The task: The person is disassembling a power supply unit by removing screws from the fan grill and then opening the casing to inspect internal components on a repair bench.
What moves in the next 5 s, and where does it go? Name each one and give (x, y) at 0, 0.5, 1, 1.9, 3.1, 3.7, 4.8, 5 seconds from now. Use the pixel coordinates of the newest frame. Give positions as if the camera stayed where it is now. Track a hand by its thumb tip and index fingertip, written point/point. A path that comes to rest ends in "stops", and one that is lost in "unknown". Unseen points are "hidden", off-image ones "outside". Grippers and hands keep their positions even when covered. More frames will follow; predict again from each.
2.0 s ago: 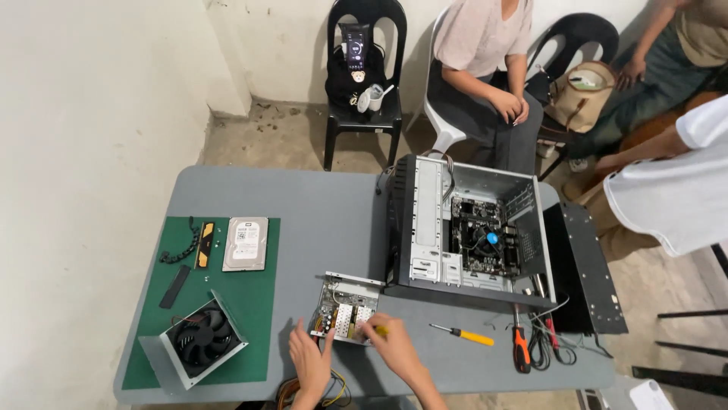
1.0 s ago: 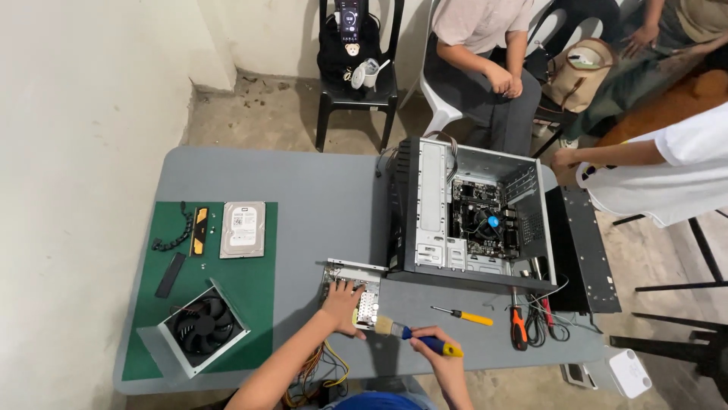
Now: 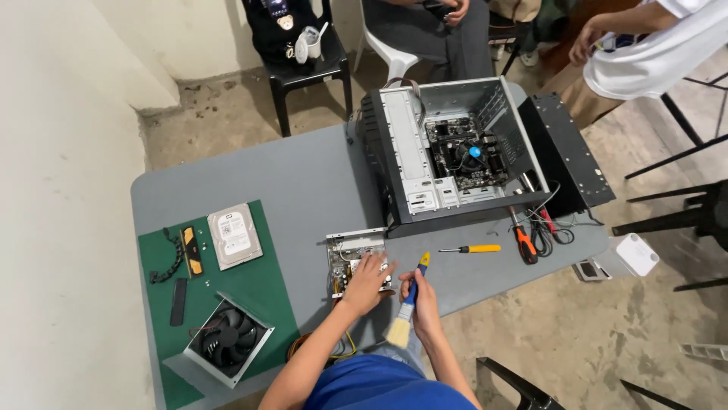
open power supply base with circuit board and wires: (358, 263) (348, 244) (303, 236) (347, 279) (365, 289) (369, 296) (356, 304) (349, 304)
blue and yellow paintbrush: (409, 300) (431, 271) (375, 254) (425, 270) (414, 247) (382, 259) (383, 266) (387, 321)
left hand: (395, 295)/(394, 262) (387, 268)/(390, 260) (335, 234)/(343, 228) (376, 321)/(382, 311) (364, 269)/(350, 266) (356, 281)/(350, 272) (341, 286)/(333, 281) (340, 285)/(332, 278)
right hand: (418, 269)/(400, 278) (454, 246)/(435, 256) (365, 252)/(370, 253) (420, 262)/(411, 268) (394, 273)/(395, 256) (362, 274)/(360, 267) (363, 275)/(357, 269) (373, 326)/(368, 325)

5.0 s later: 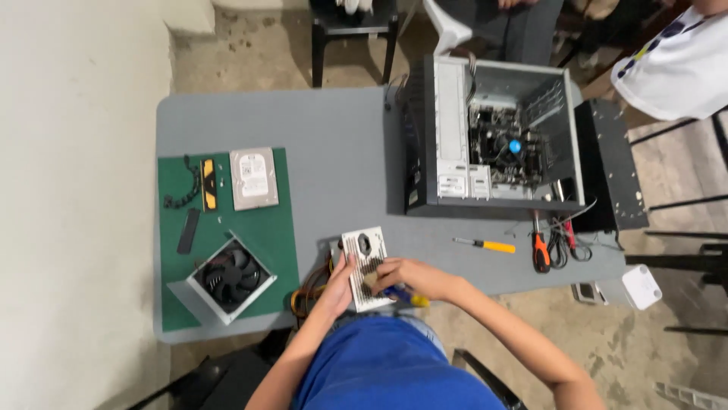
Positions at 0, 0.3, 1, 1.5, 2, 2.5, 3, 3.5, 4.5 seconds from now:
open power supply base with circuit board and wires: (363, 268) (360, 265) (365, 269) (372, 263) (374, 262) (381, 261) (381, 259) (384, 256) (387, 257)
blue and yellow paintbrush: (397, 293) (375, 308) (411, 270) (420, 293) (438, 250) (431, 250) (467, 260) (413, 268) (401, 266)
left hand: (359, 246)/(350, 239) (355, 249)/(348, 244) (359, 246)/(352, 240) (368, 244)/(360, 237) (375, 244)/(363, 239) (389, 234)/(372, 230) (415, 229)/(401, 221) (351, 253)/(348, 242) (369, 253)/(344, 240)
right hand: (382, 294)/(378, 292) (375, 303)/(360, 302) (383, 272)/(389, 274) (390, 291)/(388, 288) (415, 252)/(414, 252) (410, 251)/(410, 245) (437, 252)/(435, 246) (387, 269)/(385, 262) (384, 266)/(383, 262)

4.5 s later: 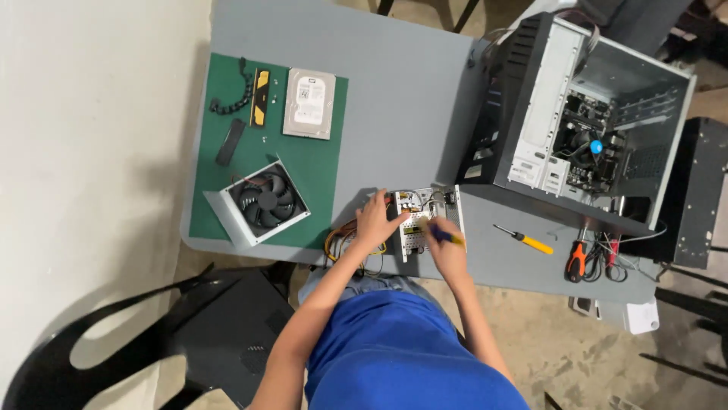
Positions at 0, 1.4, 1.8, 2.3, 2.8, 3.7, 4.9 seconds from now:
open power supply base with circuit board and wires: (425, 221) (386, 201) stops
power supply cover with fan and grill: (263, 203) (263, 203) (262, 195) (257, 204) (268, 198) (394, 193) (423, 179)
blue and yellow paintbrush: (439, 233) (437, 217) (436, 211) (435, 225) stops
left hand: (411, 213)/(386, 192) (305, 184)/(269, 174) (278, 204)/(248, 199) (202, 178)/(215, 187) (225, 205)/(215, 213) (344, 162)/(368, 170) (396, 138)/(387, 134)
right hand: (424, 229)/(425, 226) (434, 228)/(445, 227) (427, 232)/(434, 230) (387, 228)/(389, 221) (305, 189)/(306, 181) (465, 217)/(459, 201) (457, 268)/(490, 199)

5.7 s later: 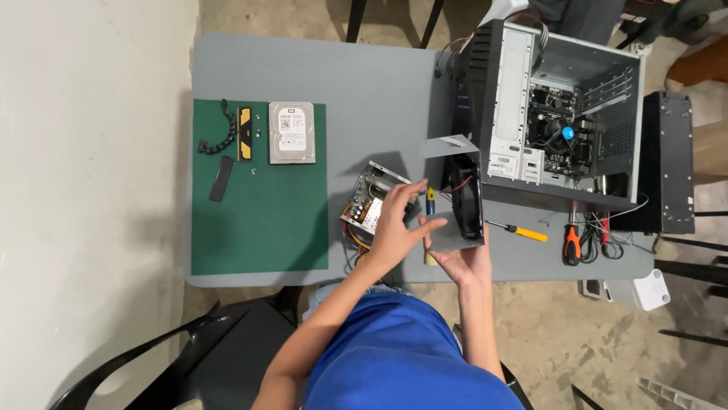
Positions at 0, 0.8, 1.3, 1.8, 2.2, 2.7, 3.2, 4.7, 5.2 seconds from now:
open power supply base with circuit board and wires: (373, 203) (373, 203) (373, 203) (373, 203) (373, 203) (373, 203) (373, 203) (373, 203) (376, 224)
power supply cover with fan and grill: (460, 196) (422, 197) (431, 199) (409, 196) (393, 222) (409, 209) (396, 204) (392, 207) (390, 210)
left hand: (444, 224)/(424, 182) (406, 170)/(400, 173) (383, 176)/(391, 177) (377, 210)/(378, 188) (352, 219)/(361, 197) (354, 199)/(368, 188) (373, 188)/(365, 179) (374, 182)/(367, 180) (371, 185)/(362, 185)
right hand: (474, 216)/(454, 217) (444, 219)/(421, 226) (448, 211)/(424, 221) (432, 218)/(415, 219) (419, 235)/(415, 223) (434, 229)/(426, 229) (414, 219)/(421, 203) (401, 222)/(401, 224) (400, 213)/(406, 221)

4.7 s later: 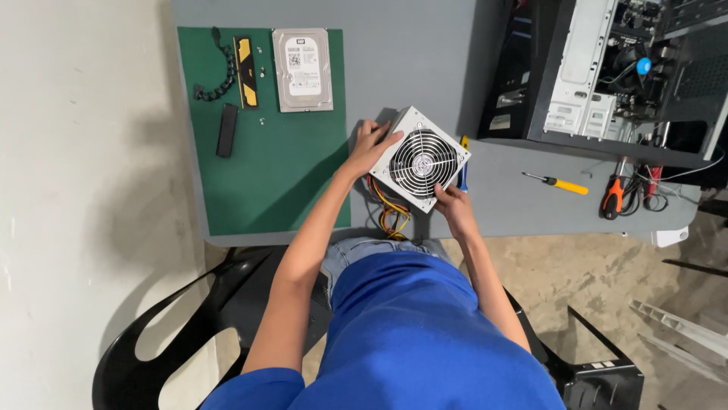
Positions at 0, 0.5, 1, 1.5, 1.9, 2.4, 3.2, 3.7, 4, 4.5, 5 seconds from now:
open power supply base with circuit board and wires: (409, 188) (410, 186) (421, 181) (428, 177) (426, 177) (427, 172) (412, 174) (413, 176) (416, 173) (417, 174) (417, 180)
left hand: (402, 133)/(391, 125) (398, 138)/(386, 132) (391, 143)/(381, 139) (391, 144)/(381, 142) (388, 142)/(379, 141) (388, 143)/(375, 141) (386, 162)/(376, 148) (388, 160)/(376, 147) (396, 119)/(390, 111) (396, 118)/(394, 113) (444, 158)/(434, 128)
right hand: (431, 180)/(429, 179) (431, 171)/(435, 177) (439, 168)/(441, 167) (438, 166)/(441, 166) (435, 165)/(439, 164) (441, 158)/(445, 151) (447, 159)/(459, 161) (440, 151)/(449, 147) (442, 158)/(459, 129) (447, 152)/(446, 129) (451, 131)/(450, 124)

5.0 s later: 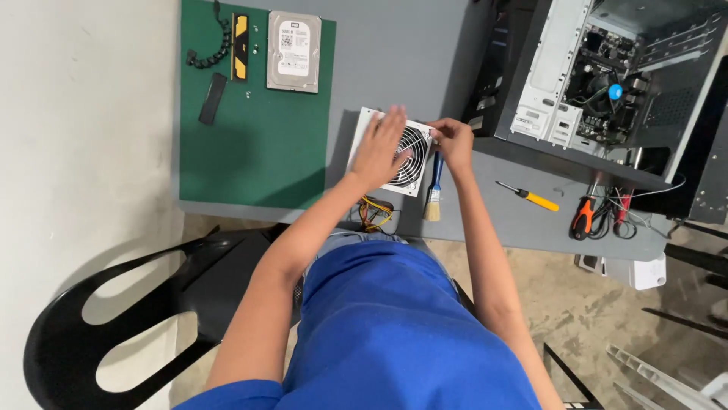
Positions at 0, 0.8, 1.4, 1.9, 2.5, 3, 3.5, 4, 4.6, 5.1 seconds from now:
open power supply base with circuit board and wires: (387, 169) (383, 164) (385, 163) (374, 157) (374, 153) (374, 154) (374, 158) (383, 149) (380, 153) (368, 150)
power supply cover with fan and grill: (391, 153) (387, 152) (396, 149) (387, 144) (388, 141) (383, 141) (377, 148) (386, 139) (386, 144) (375, 143)
left hand: (414, 149)/(408, 119) (415, 171)/(418, 130) (416, 170)/(425, 127) (378, 126)/(352, 120) (359, 113)/(345, 119) (357, 116)/(349, 115) (352, 120)/(342, 120) (355, 118)/(347, 123) (364, 151)/(353, 150) (358, 171)/(342, 160)
right hand: (427, 129)/(426, 123) (426, 134)/(425, 136) (415, 160)/(414, 155) (408, 154)/(408, 151) (409, 153)/(408, 152) (398, 149)/(405, 142) (399, 165)/(406, 124) (415, 139)/(422, 140) (424, 155)/(415, 161) (416, 149)/(429, 144)

